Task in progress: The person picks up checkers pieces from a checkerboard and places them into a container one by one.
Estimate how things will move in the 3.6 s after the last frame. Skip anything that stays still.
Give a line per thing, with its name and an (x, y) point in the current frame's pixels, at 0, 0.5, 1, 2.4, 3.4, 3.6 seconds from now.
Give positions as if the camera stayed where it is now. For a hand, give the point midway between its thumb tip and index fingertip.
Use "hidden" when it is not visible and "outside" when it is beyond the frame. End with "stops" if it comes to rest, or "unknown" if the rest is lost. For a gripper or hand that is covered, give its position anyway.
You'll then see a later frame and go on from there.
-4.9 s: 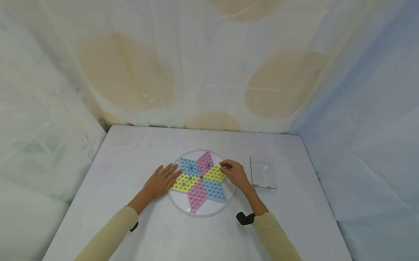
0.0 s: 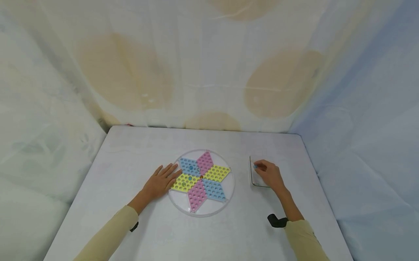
blue glass marble: (255, 166) (255, 171) (254, 174) (255, 183) hidden hidden
right hand: (258, 167) (259, 172) (258, 174) (256, 177) (241, 171) (236, 171)

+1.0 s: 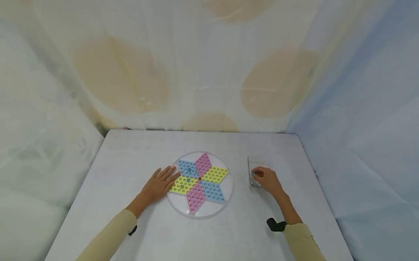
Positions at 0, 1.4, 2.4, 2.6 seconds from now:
blue glass marble: (253, 175) (254, 183) hidden hidden
right hand: (256, 175) (255, 178) (239, 172) (234, 172)

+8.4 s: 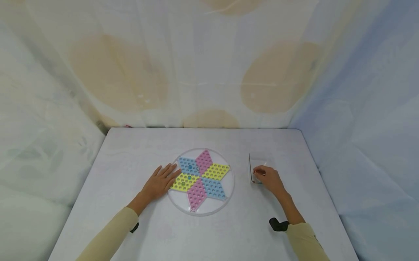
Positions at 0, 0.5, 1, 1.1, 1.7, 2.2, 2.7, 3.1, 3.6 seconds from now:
right hand: (258, 173) (257, 175) (257, 175) (257, 174) (256, 169) (248, 169) (237, 169) (227, 169) (219, 168)

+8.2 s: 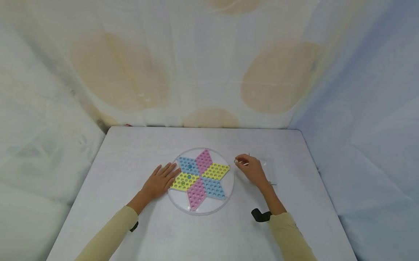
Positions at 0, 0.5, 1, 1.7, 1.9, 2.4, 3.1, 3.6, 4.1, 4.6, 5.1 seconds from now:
whitish glass marble: (236, 161) (247, 163) (256, 167) (255, 172) (254, 173) (252, 175) (254, 178) (256, 181) hidden hidden hidden
right hand: (239, 162) (250, 163) (258, 167) (259, 172) (258, 173) (256, 175) (256, 175) (257, 169) (249, 165) (238, 164) (227, 164)

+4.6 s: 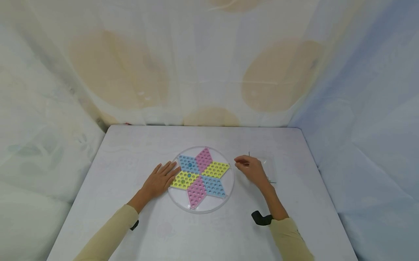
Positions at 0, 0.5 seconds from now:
right hand: (238, 163) (227, 163)

